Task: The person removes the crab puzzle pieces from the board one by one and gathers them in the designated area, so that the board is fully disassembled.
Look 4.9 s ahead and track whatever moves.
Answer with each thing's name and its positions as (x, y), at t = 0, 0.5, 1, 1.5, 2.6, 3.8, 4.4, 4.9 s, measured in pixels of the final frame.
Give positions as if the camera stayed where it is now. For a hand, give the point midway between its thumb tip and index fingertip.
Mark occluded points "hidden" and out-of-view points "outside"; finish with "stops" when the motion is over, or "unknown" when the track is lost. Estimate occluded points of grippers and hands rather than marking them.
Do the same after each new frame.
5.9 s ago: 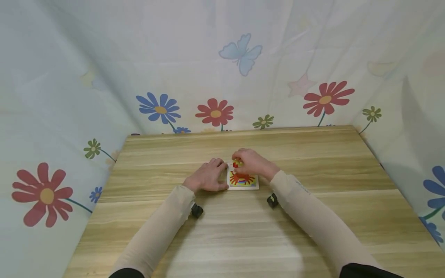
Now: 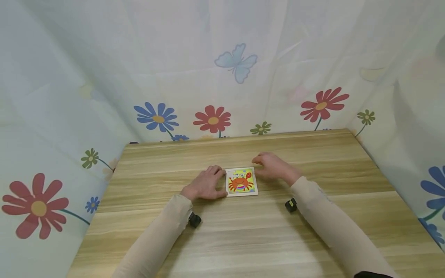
right hand: (249, 167) (240, 169) (233, 171) stops

